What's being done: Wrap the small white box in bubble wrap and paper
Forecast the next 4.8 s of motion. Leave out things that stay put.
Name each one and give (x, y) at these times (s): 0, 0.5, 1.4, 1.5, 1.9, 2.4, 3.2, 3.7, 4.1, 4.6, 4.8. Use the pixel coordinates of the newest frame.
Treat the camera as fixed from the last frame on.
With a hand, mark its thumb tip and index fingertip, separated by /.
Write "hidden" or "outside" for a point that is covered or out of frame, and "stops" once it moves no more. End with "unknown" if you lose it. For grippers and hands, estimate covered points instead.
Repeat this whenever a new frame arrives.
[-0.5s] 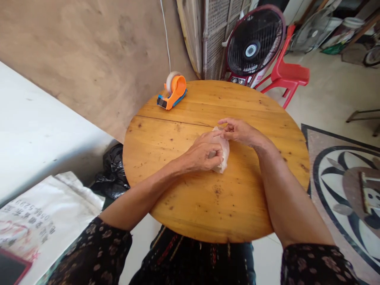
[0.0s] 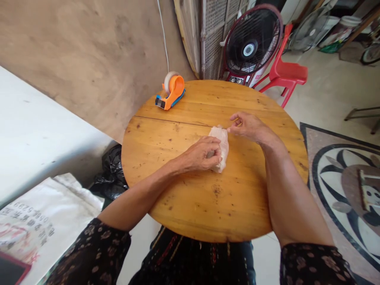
right hand: (227, 131)/(227, 122) (220, 135)/(223, 134) (223, 122)/(226, 126) (224, 121)/(226, 125) (229, 114)/(229, 120) (228, 128)/(225, 121) (219, 129)/(224, 130) (217, 124)/(226, 125) (217, 124)/(225, 125) (219, 126)/(221, 128) (221, 127)/(222, 128)

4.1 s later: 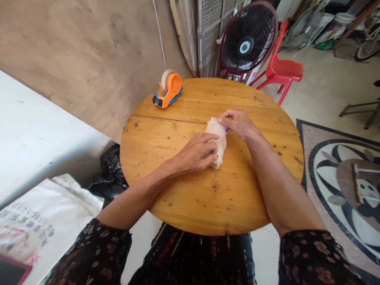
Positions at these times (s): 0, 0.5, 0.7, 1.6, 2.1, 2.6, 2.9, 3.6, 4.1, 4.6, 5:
left hand: (215, 155)/(213, 158) (216, 155)/(213, 158) (216, 155)/(214, 158) (215, 152)/(214, 154) (213, 151)/(212, 152) (214, 149)/(212, 149) (213, 149)/(213, 151) (210, 151)/(221, 140) (212, 150)/(216, 145) (211, 149)/(211, 150) (212, 148)/(214, 148)
right hand: (215, 121)/(223, 121) (217, 123)/(219, 125) (219, 124)/(219, 125) (217, 118)/(222, 119) (219, 125)/(224, 127) (217, 123)/(222, 125) (210, 119)/(216, 119) (213, 119)/(216, 121) (214, 119)/(217, 121) (215, 118)/(220, 120) (218, 117)/(224, 118)

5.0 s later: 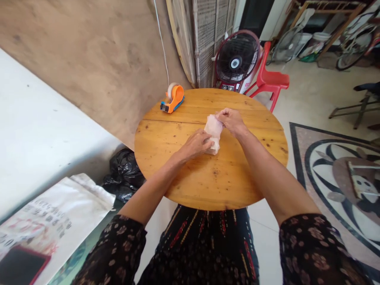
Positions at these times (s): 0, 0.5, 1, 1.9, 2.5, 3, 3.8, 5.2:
small white box in bubble wrap: (213, 134) (212, 134) (212, 138) (208, 145) (207, 146) (206, 146) (208, 146) (206, 151)
left hand: (211, 142)/(213, 142) (211, 142)/(212, 143) (210, 142)/(209, 140) (211, 144)/(211, 141) (195, 154)/(207, 147) (204, 151)/(206, 147) (206, 152)/(205, 149) (205, 143)/(202, 146)
right hand: (215, 117)/(220, 118) (215, 117)/(219, 119) (215, 128)/(221, 130) (212, 146)/(214, 148) (212, 154)/(210, 156) (213, 154)/(212, 155) (212, 158)/(208, 159) (209, 157)/(211, 141)

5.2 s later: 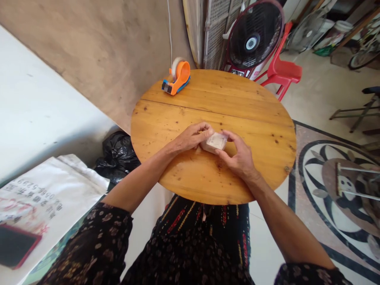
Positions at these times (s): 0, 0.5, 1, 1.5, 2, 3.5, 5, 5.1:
left hand: (215, 133)/(210, 137) (219, 145)/(218, 138) (219, 147)/(220, 126) (219, 148)/(220, 126) (219, 150)/(224, 127) (220, 150)/(228, 132) (225, 129)/(220, 132) (225, 129)/(219, 133)
right hand: (216, 150)/(221, 132) (221, 142)/(222, 131) (221, 144)/(225, 126) (225, 143)/(225, 130) (225, 141)/(219, 129) (228, 123)/(226, 130) (225, 120)/(224, 130) (227, 119)/(226, 127)

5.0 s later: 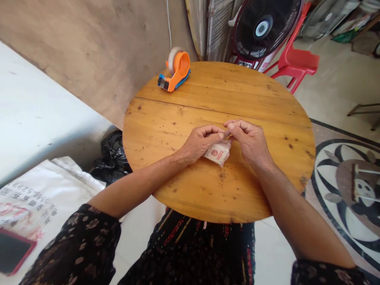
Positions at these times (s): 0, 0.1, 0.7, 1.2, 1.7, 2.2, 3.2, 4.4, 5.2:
small white box in bubble wrap: (218, 151) (218, 151) (217, 151) (217, 152) (216, 151) (216, 151) (208, 171) (212, 166) (213, 164)
left hand: (229, 134)/(222, 137) (229, 134)/(222, 137) (228, 134)/(224, 136) (227, 135)/(223, 138) (227, 134)/(225, 136) (227, 134)/(224, 135) (228, 136)/(226, 141) (201, 184)/(209, 186) (208, 171)/(213, 177)
right hand: (228, 123)/(228, 134) (232, 122)/(230, 131) (228, 132)/(223, 131) (230, 130)/(227, 134) (229, 131)/(227, 130) (227, 132)/(227, 134) (216, 206)/(218, 200) (220, 186)/(212, 178) (207, 192)/(211, 177)

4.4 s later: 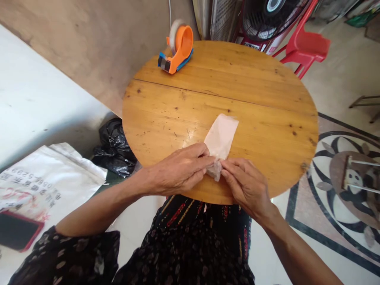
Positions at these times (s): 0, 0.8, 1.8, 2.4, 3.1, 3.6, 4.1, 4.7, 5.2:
small white box in bubble wrap: (217, 150) (218, 149) (216, 140) (215, 137) (220, 134) stops
left hand: (207, 167)/(214, 170) (212, 155)/(217, 162) (216, 140)/(215, 144) (219, 133)/(206, 140) (218, 133)/(222, 123) (218, 133)/(221, 125) (220, 133)/(220, 124) (222, 132)/(220, 119) (221, 144)/(223, 114)
right hand: (224, 170)/(216, 162) (211, 176)/(216, 161) (214, 153)/(216, 149) (221, 137)/(219, 127) (228, 119)/(224, 131) (221, 115)/(220, 119) (223, 115)/(224, 124) (250, 113)/(249, 117) (239, 107)/(233, 108)

